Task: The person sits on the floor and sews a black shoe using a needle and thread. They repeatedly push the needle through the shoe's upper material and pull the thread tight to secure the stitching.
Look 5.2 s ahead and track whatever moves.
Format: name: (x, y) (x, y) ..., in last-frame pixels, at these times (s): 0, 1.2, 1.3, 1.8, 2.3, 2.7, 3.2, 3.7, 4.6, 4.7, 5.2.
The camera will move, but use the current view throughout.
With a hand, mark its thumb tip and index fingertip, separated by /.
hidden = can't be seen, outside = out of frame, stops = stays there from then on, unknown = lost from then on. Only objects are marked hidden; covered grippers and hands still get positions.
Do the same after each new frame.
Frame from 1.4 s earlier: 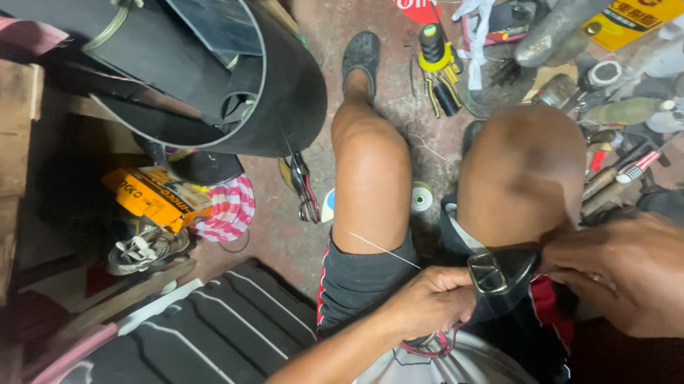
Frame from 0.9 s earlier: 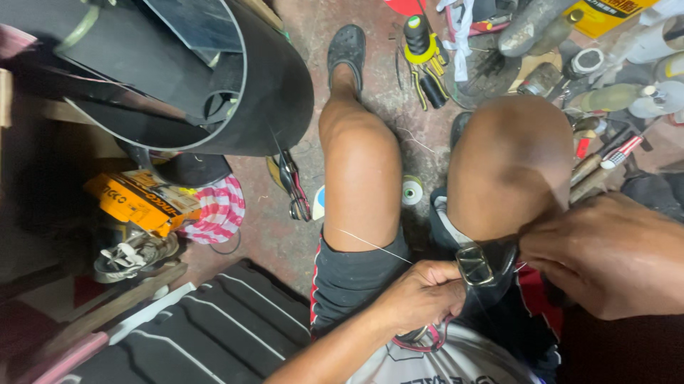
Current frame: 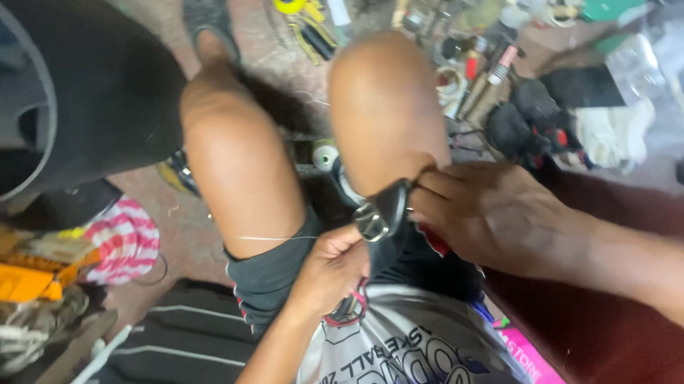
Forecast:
black buckled pointed shoe: (376, 235) (365, 237) (367, 235) (385, 249) (394, 240) (401, 232) (383, 222) (378, 234) (363, 236) (362, 237) (351, 235)
wooden-handled sewing awl: (417, 210) hidden hidden hidden (486, 229) (452, 217) (455, 210) (457, 202) (433, 210) (432, 210) (422, 203)
white sewing thread: (289, 238) (409, 205) (410, 206) (408, 219) (424, 234) (403, 221) (411, 195) (416, 212) (261, 243) (259, 245) (300, 251)
left hand: (370, 250)/(387, 242) (312, 256)/(298, 231) (351, 255)/(331, 226) (388, 217)/(388, 211) (393, 239)/(408, 184) (424, 242)/(431, 143) (418, 243)/(394, 131) (348, 238)/(356, 181) (348, 245)/(327, 214) (350, 243)/(326, 233) (244, 278)/(239, 309)
right hand: (425, 225)/(427, 212) (433, 213)/(478, 190) (431, 218)/(477, 194) (412, 264)/(416, 215) (449, 253)/(456, 248) (412, 224)/(416, 217) (629, 63)/(627, 83) (450, 193)/(420, 162) (386, 235)/(393, 170) (388, 234)/(394, 171) (378, 228)/(383, 169)

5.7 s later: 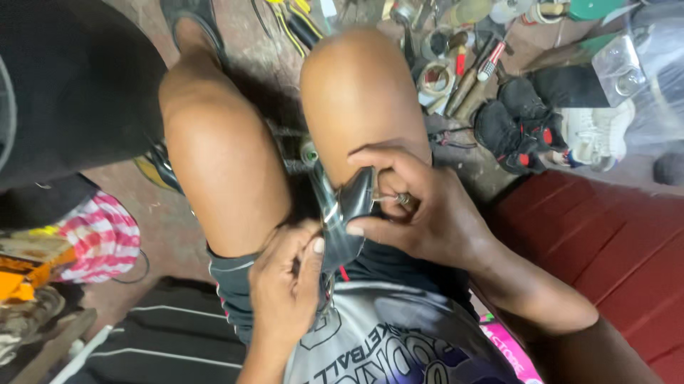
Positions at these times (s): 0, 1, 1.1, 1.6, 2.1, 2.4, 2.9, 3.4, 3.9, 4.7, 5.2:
black buckled pointed shoe: (342, 226) (333, 232) (333, 233) (340, 239) (332, 236) (339, 222) (309, 237) (309, 244) (313, 246) (342, 242) (352, 244)
wooden-handled sewing awl: (401, 199) hidden hidden (415, 139) (423, 138) (413, 135) (464, 166) (324, 224) (330, 224) (380, 213) hidden
white sewing thread: (318, 228) (362, 206) (368, 209) (362, 213) (298, 226) (241, 231) (382, 174) (256, 215) stops
left hand: (310, 238)/(299, 238) (311, 248)/(297, 256) (315, 249)/(313, 244) (333, 234)/(332, 255) (290, 247)/(280, 235) (356, 231)/(310, 157) (296, 242)/(302, 161) (281, 231)/(313, 181) (297, 241)/(313, 189) (355, 222)/(365, 183) (377, 221)/(379, 188)
right hand: (357, 226)/(356, 154) (382, 210)/(391, 202) (394, 201)/(406, 200) (398, 166)/(397, 182) (393, 141)/(397, 167) (391, 142)/(388, 168) (473, 141)/(451, 144) (353, 231)/(330, 213) (360, 234)/(334, 213) (410, 229)/(386, 204) (420, 232)/(396, 209)

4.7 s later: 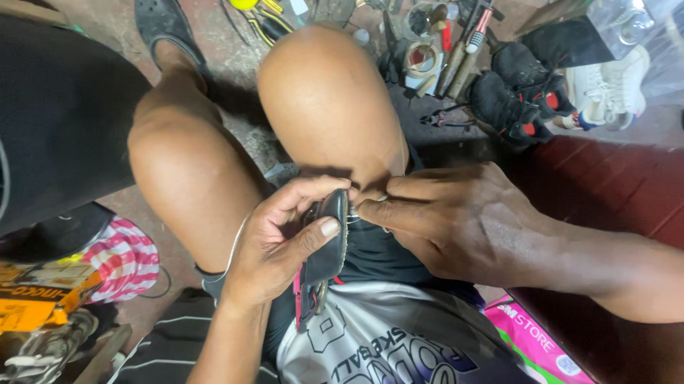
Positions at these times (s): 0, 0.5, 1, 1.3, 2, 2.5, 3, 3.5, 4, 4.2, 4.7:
black buckled pointed shoe: (326, 247) (338, 248) (337, 247) (340, 248) (335, 246) (335, 239) (358, 229) (369, 220) (377, 223) stops
wooden-handled sewing awl: (357, 217) hidden hidden hidden (445, 199) (443, 196) (442, 201) (455, 165) (482, 157) (473, 163) (460, 175)
white sewing thread: (235, 243) (235, 243) (235, 243) (235, 243) (234, 250) (201, 272) (236, 271) (243, 259) (233, 273) (235, 269) (249, 255)
left hand: (336, 227)/(343, 186) (360, 223)/(360, 189) (359, 217)/(359, 185) (361, 212)/(360, 177) (169, 272)/(147, 261) (293, 265)/(292, 262) (341, 243)/(358, 241) (356, 245)/(369, 230) (357, 243)/(381, 229) (364, 240)/(386, 231) (365, 242)/(386, 236)
right hand: (390, 230)/(361, 207) (405, 231)/(378, 210) (400, 226)/(383, 207) (395, 214)/(381, 198) (435, 207)/(400, 196) (427, 201)/(402, 192) (424, 207)/(392, 198) (438, 186)/(416, 185) (460, 176)/(439, 184) (455, 184)/(436, 187) (445, 195)/(427, 191)

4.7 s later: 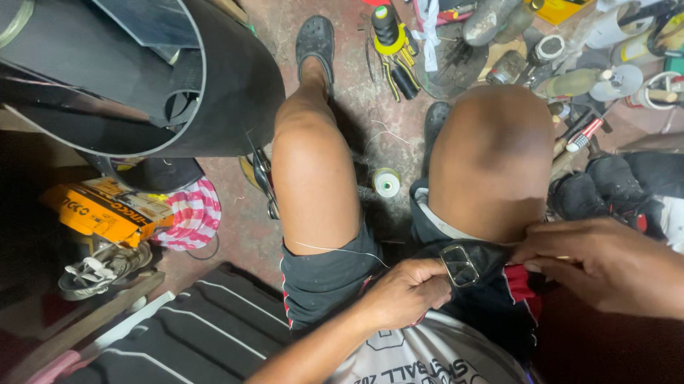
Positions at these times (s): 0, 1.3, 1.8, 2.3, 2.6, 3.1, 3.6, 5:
black buckled pointed shoe: (462, 269) (451, 266) (437, 269) (432, 266) (431, 268) (457, 270) (497, 274) hidden
wooden-handled sewing awl: (558, 258) (501, 259) (508, 256) (516, 254) (579, 249) (562, 258) (562, 257) hidden
white sewing thread: (344, 251) (342, 248) (347, 247) (357, 246) (519, 252) (527, 256) (516, 259) (358, 253)
left hand: (446, 283)/(467, 285) (441, 277)/(442, 291) (428, 279)/(425, 293) (418, 271)/(433, 272) (394, 270)/(404, 256) (511, 267)/(513, 249) (494, 258)/(494, 254) (505, 281)/(541, 198)
right hand: (536, 270)/(517, 260) (510, 274)/(504, 259) (508, 277)/(525, 266) (500, 269)/(560, 255) (536, 249)/(595, 247) (522, 268)/(581, 259) (517, 291)/(528, 250) (529, 238)/(533, 222)

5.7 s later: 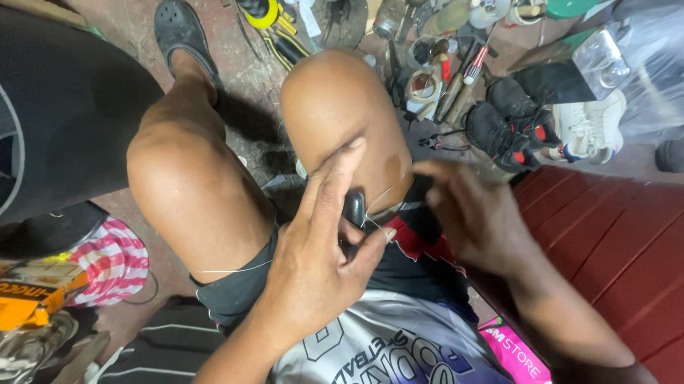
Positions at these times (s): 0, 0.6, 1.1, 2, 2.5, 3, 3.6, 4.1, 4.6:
black buckled pointed shoe: (352, 219) (340, 233) (330, 239) (325, 245) (327, 247) (333, 254) (331, 250) (306, 251) (295, 268)
wooden-handled sewing awl: hidden (393, 211) (386, 214) (401, 213) (409, 212) (395, 166) (400, 161) (426, 202) (345, 239)
white sewing thread: (381, 201) (312, 256) (264, 276) (354, 216) (360, 219) (357, 223) (269, 250) (352, 224) (381, 182)
left hand: (386, 237)/(354, 138) (313, 267)/(300, 253) (208, 306)/(206, 338) (307, 247)/(322, 254) (312, 266)/(303, 261) (327, 254)/(335, 256) (288, 264)/(244, 238) (310, 246)/(308, 197) (270, 275)/(302, 223)
right hand: (436, 192)/(428, 164) (364, 254)/(357, 186) (351, 245)/(345, 192) (385, 272)/(374, 171) (375, 219)/(382, 212) (378, 179)/(389, 202) (380, 161)/(385, 185) (441, 165)/(399, 180) (367, 248)/(344, 227)

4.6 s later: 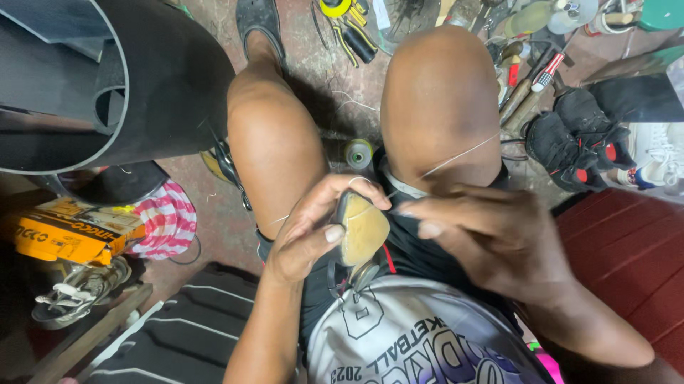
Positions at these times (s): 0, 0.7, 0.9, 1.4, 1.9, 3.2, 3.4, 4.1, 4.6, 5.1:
black buckled pointed shoe: (358, 235) (359, 239) (361, 232) (372, 237) (374, 238) (399, 231) (391, 236) (399, 231) (408, 222) (421, 231)
wooden-handled sewing awl: (411, 212) (375, 222) (385, 215) (389, 217) (389, 216) hidden hidden (505, 214) (510, 207) (522, 201)
white sewing thread: (460, 156) (460, 156) (460, 156) (460, 156) (460, 156) (460, 156) (460, 156) (279, 250) (282, 256) (292, 256)
left hand: (339, 234)/(369, 193) (347, 242)/(372, 198) (368, 236)/(379, 191) (367, 235)/(390, 193) (372, 233)/(389, 192) (422, 216)/(426, 187) (333, 204)/(338, 196) (367, 241)/(355, 224) (373, 236)/(391, 232) (406, 247)/(424, 234)
right hand: (432, 225)/(413, 200) (409, 235)/(379, 212) (425, 231)/(390, 204) (436, 239)/(399, 204) (439, 242)/(398, 204) (451, 229)/(442, 206) (472, 222)/(453, 207) (480, 221)/(458, 198) (485, 215)/(465, 197) (504, 218)/(482, 210)

